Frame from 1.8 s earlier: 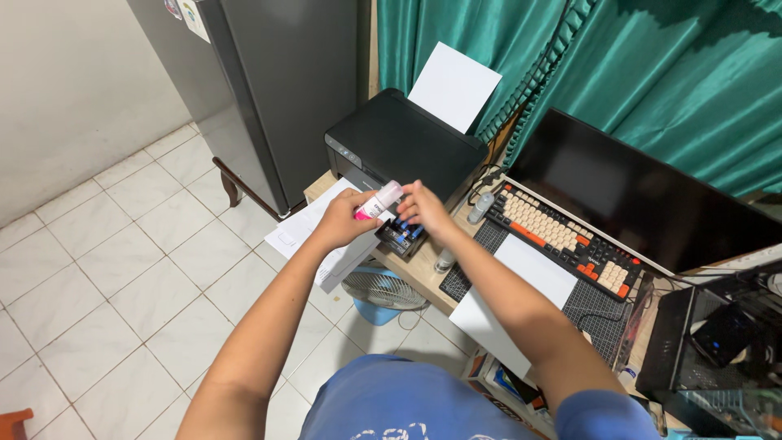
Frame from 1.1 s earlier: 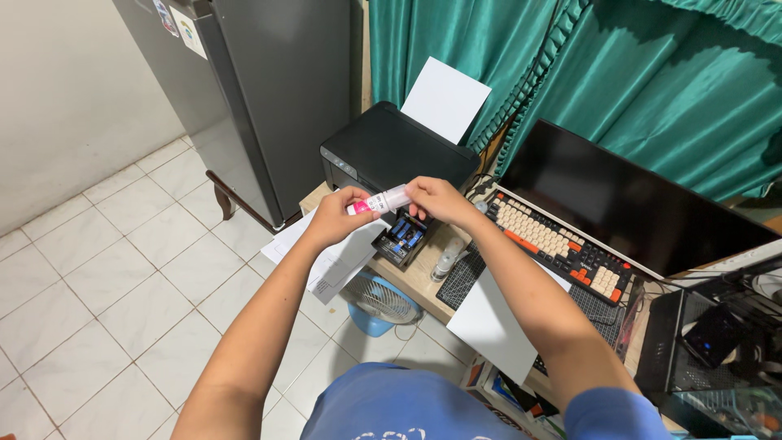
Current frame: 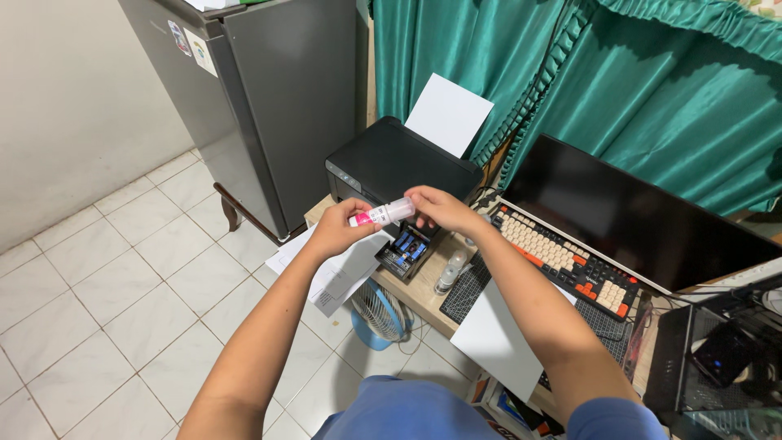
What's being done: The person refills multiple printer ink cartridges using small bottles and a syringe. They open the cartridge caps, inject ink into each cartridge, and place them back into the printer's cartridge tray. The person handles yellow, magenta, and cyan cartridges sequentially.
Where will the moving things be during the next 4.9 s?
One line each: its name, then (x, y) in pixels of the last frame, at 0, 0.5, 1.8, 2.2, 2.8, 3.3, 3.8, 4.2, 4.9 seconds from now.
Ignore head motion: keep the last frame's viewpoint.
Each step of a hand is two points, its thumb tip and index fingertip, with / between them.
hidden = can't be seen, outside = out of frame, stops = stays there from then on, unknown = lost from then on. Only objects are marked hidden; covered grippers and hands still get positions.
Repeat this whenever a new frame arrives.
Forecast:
magenta ink bottle: (376, 216) (374, 219) (359, 197) (357, 210) (356, 216) (395, 194) (403, 200) (401, 206) (412, 209)
clear plastic bottle cap: (404, 208) (404, 211) (461, 198) (425, 171) (417, 186) stops
left hand: (378, 228)/(371, 214) (373, 230)/(367, 216) (354, 205)/(351, 197) (358, 217)/(352, 211) (365, 221)/(356, 214) (414, 197)/(395, 187) (401, 190)/(405, 188) (410, 197)/(403, 188) (412, 192)/(427, 203)
right hand: (412, 199)/(404, 197) (400, 213)/(393, 203) (456, 202)/(456, 185) (428, 171)/(425, 155) (418, 191)/(415, 170) (412, 216)/(403, 206) (420, 218)/(406, 215) (404, 231)/(396, 226) (432, 221)/(412, 235)

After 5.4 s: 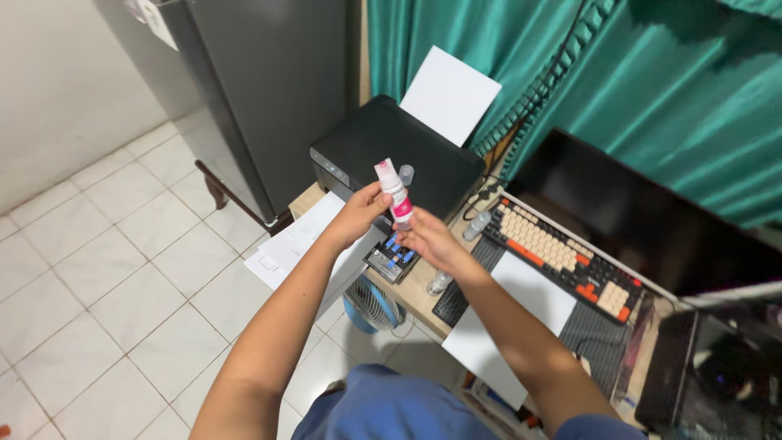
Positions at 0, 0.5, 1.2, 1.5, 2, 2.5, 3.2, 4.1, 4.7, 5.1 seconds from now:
magenta ink bottle: (396, 196) (426, 227) (425, 240) (419, 239) (409, 237) (409, 234) (411, 236) (418, 229) stops
left hand: (392, 194)/(403, 188) (364, 207)/(383, 181) (363, 202)/(385, 184) (362, 203)/(385, 184) (362, 203)/(385, 184) (360, 204)/(387, 184) (372, 205)/(391, 188) (413, 239)/(403, 206) (424, 234)/(414, 214) (424, 237)/(413, 215)
right hand: (413, 216)/(399, 212) (442, 235)/(442, 223) (429, 245)/(427, 230) (418, 245)/(413, 231) (408, 236)/(396, 227) (407, 238)/(395, 211) (468, 259)/(471, 235) (426, 238)/(423, 205) (439, 246)/(421, 223) (436, 249)/(422, 223)

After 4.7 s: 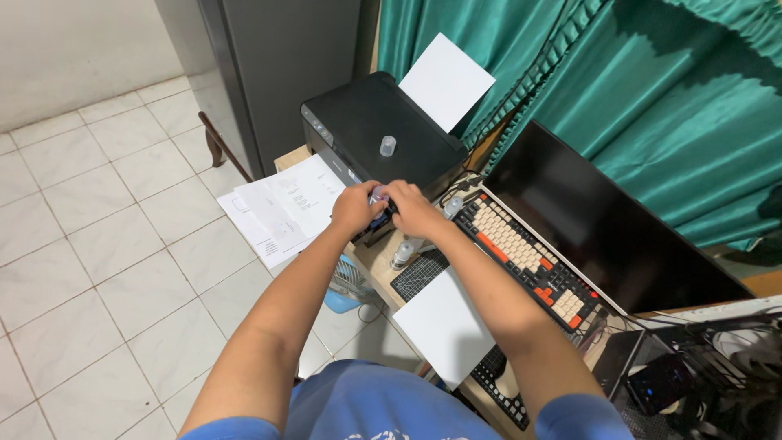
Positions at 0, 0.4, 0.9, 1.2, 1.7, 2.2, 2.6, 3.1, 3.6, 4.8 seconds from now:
left hand: (385, 205)/(380, 185) (385, 207)/(379, 185) (386, 207)/(381, 185) (387, 208)/(382, 186) (387, 209)/(382, 187) (385, 208)/(381, 187) (386, 208)/(381, 185) (387, 208)/(382, 186) (388, 209)/(384, 189) (347, 202)/(373, 175)
right hand: (396, 216)/(382, 191) (393, 219)/(383, 191) (391, 211)/(391, 176) (392, 212)/(393, 176) (396, 222)/(392, 191) (392, 213)/(395, 180) (393, 217)/(394, 191) stops

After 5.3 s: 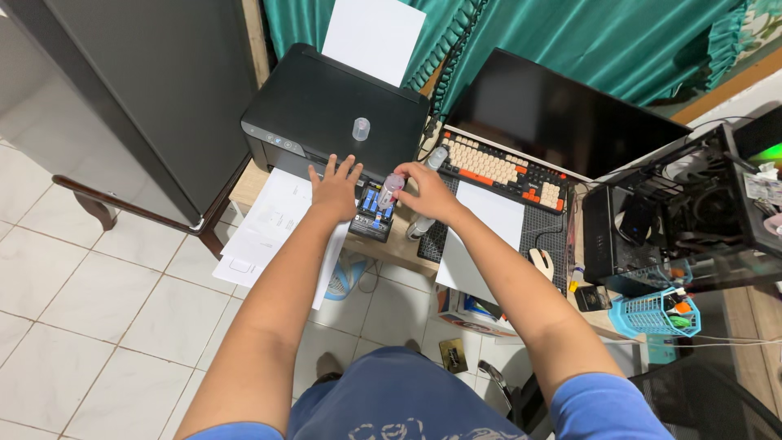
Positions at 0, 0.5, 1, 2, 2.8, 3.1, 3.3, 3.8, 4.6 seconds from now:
left hand: (349, 205)/(359, 163) (350, 202)/(358, 162) (394, 199)/(388, 171) (394, 194)/(389, 174) (394, 195)/(388, 173) (394, 195)/(388, 174) (395, 196)/(388, 174) (393, 198)/(388, 177) (354, 196)/(368, 163)
right hand: (396, 195)/(398, 174) (401, 200)/(402, 171) (402, 202)/(401, 169) (398, 203)/(400, 171) (398, 204)/(400, 168) (398, 206)/(399, 172) (399, 208)/(396, 178) (407, 198)/(401, 165) (412, 195)/(404, 171)

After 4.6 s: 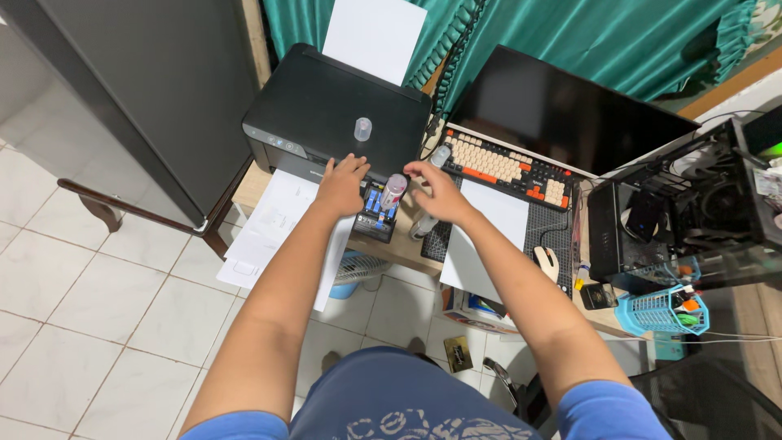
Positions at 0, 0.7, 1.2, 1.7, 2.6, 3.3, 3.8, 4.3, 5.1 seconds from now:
left hand: (356, 195)/(369, 161) (354, 193)/(370, 162) (353, 193)/(369, 163) (362, 196)/(369, 168) (383, 234)/(374, 230) (382, 231)/(378, 229) (385, 221)/(379, 218) (381, 226)/(376, 226) (383, 221)/(379, 218)
right hand: (414, 193)/(406, 169) (399, 190)/(399, 172) (421, 188)/(421, 175) (408, 183)/(400, 171) (412, 179)/(405, 174) stops

